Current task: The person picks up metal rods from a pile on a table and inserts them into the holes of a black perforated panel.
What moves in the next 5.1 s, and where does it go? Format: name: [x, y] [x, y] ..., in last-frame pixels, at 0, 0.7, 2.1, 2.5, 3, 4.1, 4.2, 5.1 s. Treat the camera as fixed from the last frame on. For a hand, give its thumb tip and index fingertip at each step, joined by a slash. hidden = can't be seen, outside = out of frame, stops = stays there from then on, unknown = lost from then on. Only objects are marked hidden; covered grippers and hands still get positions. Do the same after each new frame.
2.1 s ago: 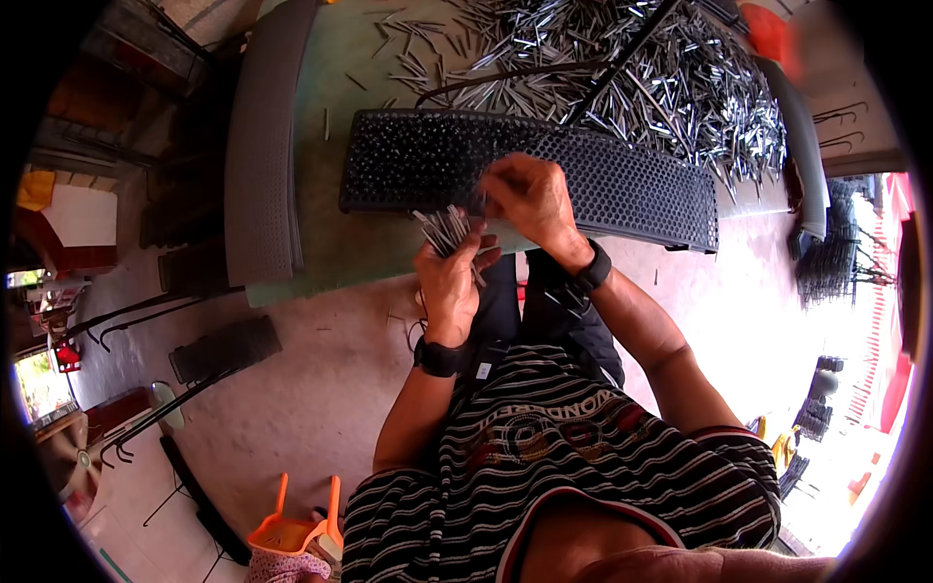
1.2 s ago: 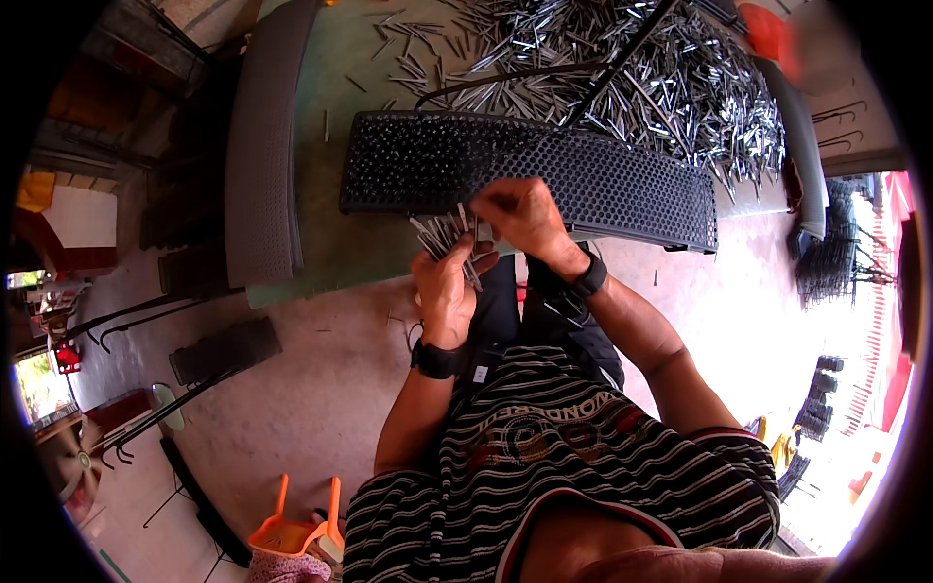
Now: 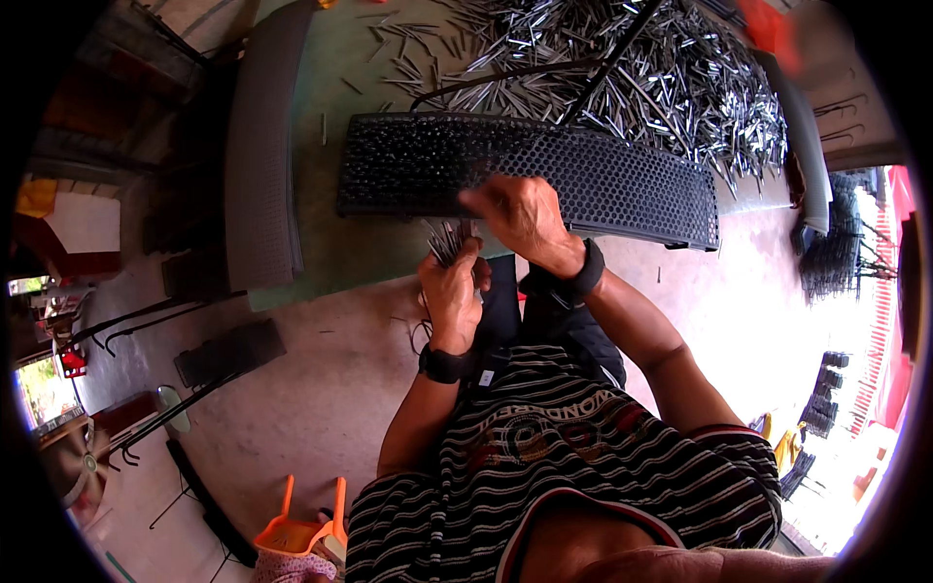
bundle of thin metal rods: [448, 243] [466, 228] [450, 232] [451, 231] [459, 230] [449, 242] [443, 241] [441, 237]
left hand: [474, 239]/[474, 234] [489, 231]/[491, 218] [473, 232]/[474, 223] [474, 233]/[471, 224] [480, 232]/[480, 220] [471, 244]/[472, 234] [467, 243]/[468, 234] [460, 241]/[459, 227]
right hand: [473, 201]/[483, 196] [508, 154]/[510, 142] [487, 166]/[491, 157] [488, 173]/[488, 169] [499, 173]/[503, 162] [487, 171]/[494, 162] [481, 178]/[488, 170] [485, 181]/[488, 175]

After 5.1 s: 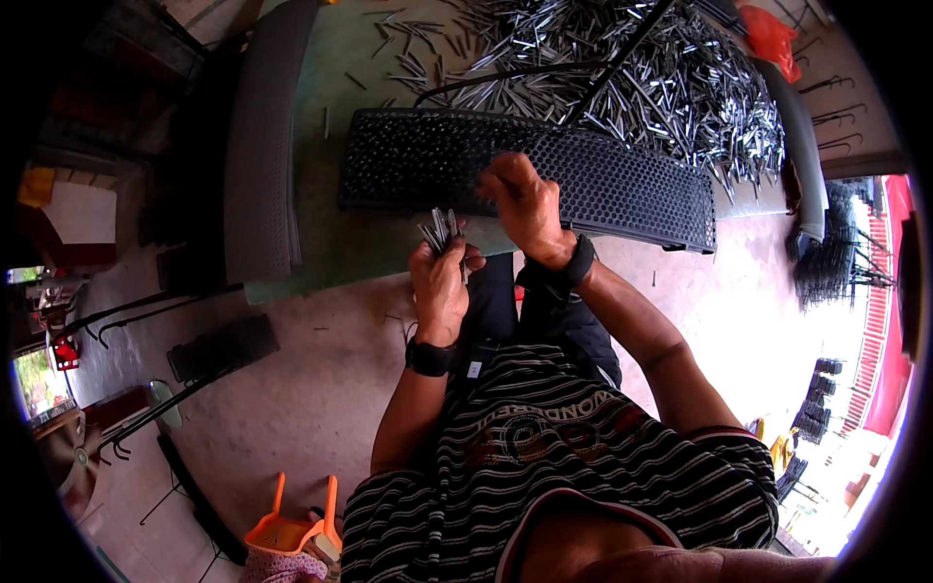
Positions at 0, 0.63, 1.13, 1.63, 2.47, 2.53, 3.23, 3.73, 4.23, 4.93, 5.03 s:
bundle of thin metal rods: [442, 233] [469, 220] [475, 218] [470, 219] [477, 213] [477, 213] [483, 209] [484, 202] [495, 200] stops
left hand: [461, 238]/[460, 224] [491, 226]/[488, 211] [496, 222]/[495, 211] [490, 221]/[488, 211] [499, 214]/[495, 207] [500, 213]/[496, 206] [503, 212]/[501, 206] [508, 208]/[507, 196] [515, 207]/[513, 192] [514, 205]/[516, 197] [520, 202]/[522, 194]
right hand: [488, 179]/[492, 173] [498, 214]/[499, 216] [544, 138]/[546, 136] [520, 148]/[518, 141] [521, 147]/[520, 142] [522, 153]/[524, 148] [539, 138]/[545, 129] [522, 185]/[526, 184] [561, 130]/[568, 124] [548, 138]/[551, 138] [537, 174]/[541, 173]

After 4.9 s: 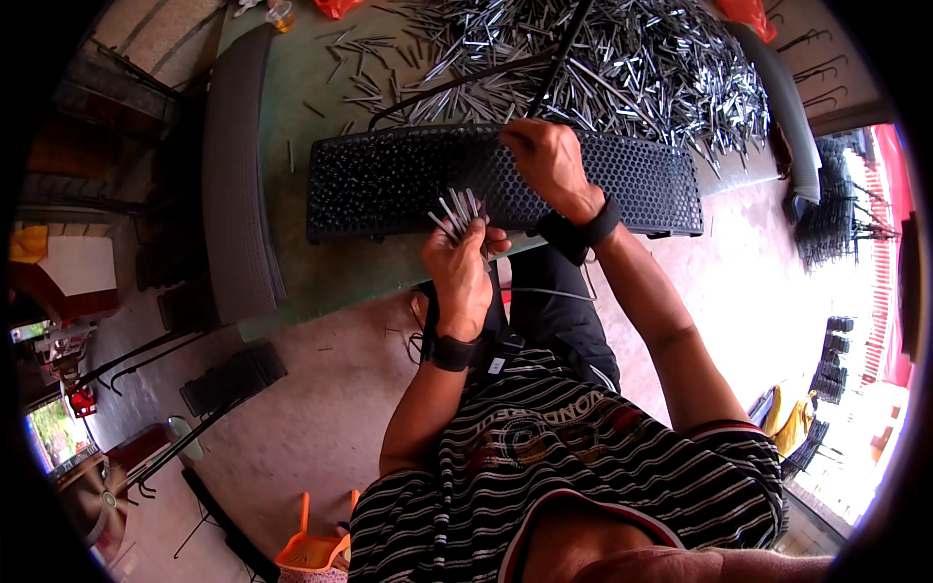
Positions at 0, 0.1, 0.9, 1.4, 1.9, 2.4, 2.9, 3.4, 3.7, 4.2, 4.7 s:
bundle of thin metal rods: [461, 217] [462, 214] [466, 211] [457, 220] [458, 220] [466, 220] [460, 224] [457, 229] stops
left hand: [479, 218]/[481, 209] [485, 214]/[486, 205] [485, 213]/[487, 202] [477, 220]/[477, 206] [474, 225]/[478, 216] [480, 222]/[486, 215] [476, 220]/[479, 216] [478, 223]/[482, 214] [470, 230]/[477, 217] [468, 230]/[475, 216] [467, 237]/[476, 223]
right hand: [507, 142]/[511, 141] [499, 182]/[505, 179] [519, 126]/[525, 128] [513, 147]/[522, 137] [498, 154]/[507, 148] [522, 143]/[526, 132] [511, 137]/[514, 133] [504, 166]/[502, 162] [486, 153]/[490, 144] [475, 194]/[474, 191] [479, 163]/[481, 157]

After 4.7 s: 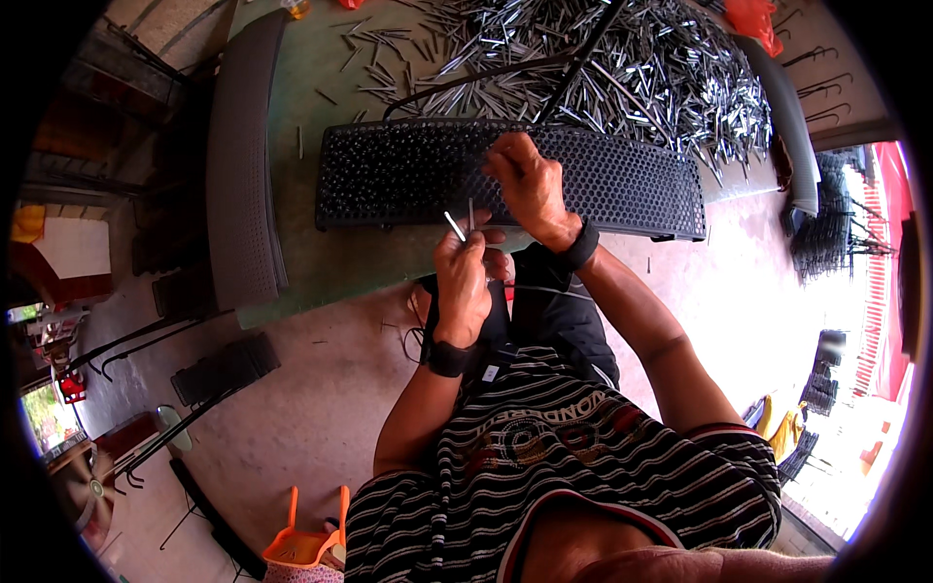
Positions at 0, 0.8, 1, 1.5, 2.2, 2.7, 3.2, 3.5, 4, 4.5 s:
left hand: [478, 230]/[488, 216] [482, 235]/[490, 220] [480, 234]/[491, 221] [487, 236]/[500, 225] [475, 231]/[474, 213] [486, 230]/[469, 204] [488, 232]/[475, 207] [484, 229]/[472, 204] [456, 228]/[441, 201] unknown
right hand: [494, 157]/[497, 151] [495, 159]/[499, 148] [488, 162]/[491, 154] [482, 201]/[485, 187] [505, 148]/[510, 141] [494, 202]/[493, 199] [520, 141]/[522, 137] [512, 140]/[511, 135] [506, 153]/[503, 151] [778, 171]/[780, 160]

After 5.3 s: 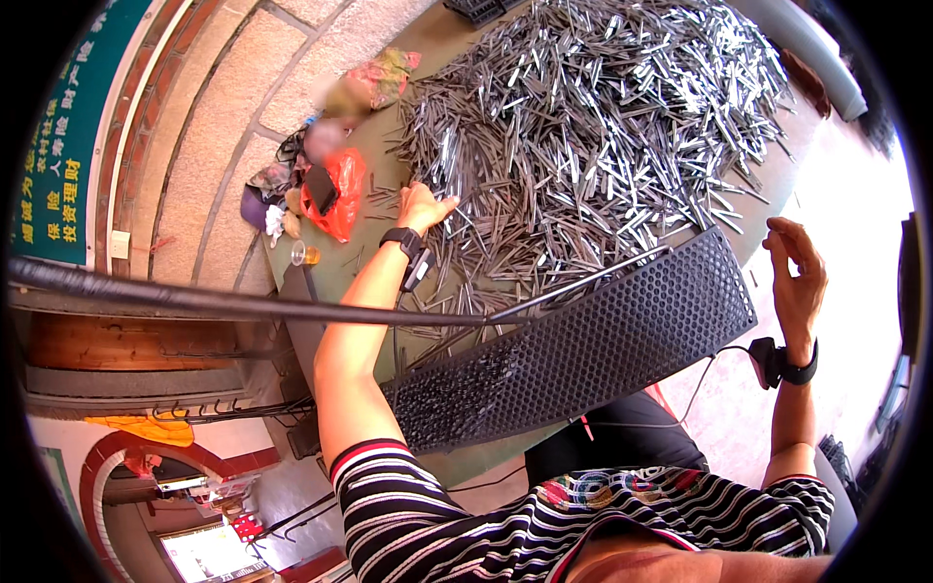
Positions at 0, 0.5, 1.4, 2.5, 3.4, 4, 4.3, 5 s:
left hand: [456, 203]/[423, 197] [442, 190]/[424, 204] [448, 200]/[427, 205] [444, 219]/[428, 213] [398, 304]/[386, 296] [464, 314]/[429, 271] [450, 302]/[428, 277] [425, 278]/[420, 271]
right hand: [775, 239]/[774, 221] [754, 234]/[752, 218] [739, 238]/[737, 228] [743, 244]/[741, 235] [747, 254]/[745, 243] [744, 256]/[741, 246] stops

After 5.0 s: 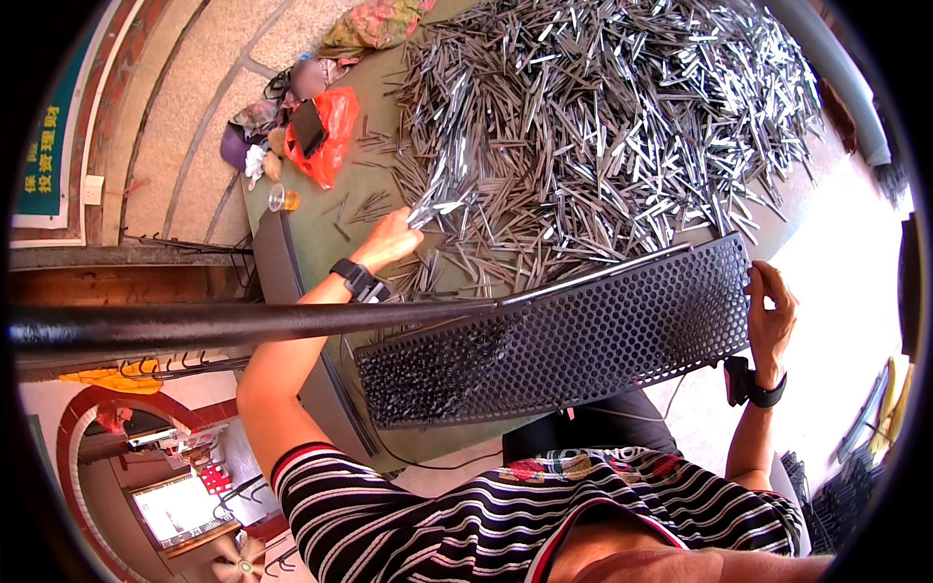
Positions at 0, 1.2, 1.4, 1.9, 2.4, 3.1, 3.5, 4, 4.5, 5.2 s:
bundle of thin metal rods: [429, 208] [449, 178] [444, 184] [446, 177] [452, 177] [430, 178] [371, 201] [346, 236] [366, 230] [375, 241]
left hand: [415, 234]/[410, 226] [460, 195]/[433, 180] [452, 196]/[419, 180] [455, 196]/[436, 192] [449, 191]/[432, 190] [430, 203]/[422, 202] [388, 223]/[388, 223] [371, 241]/[376, 242] [386, 266]/[394, 249] [386, 240]/[395, 233]

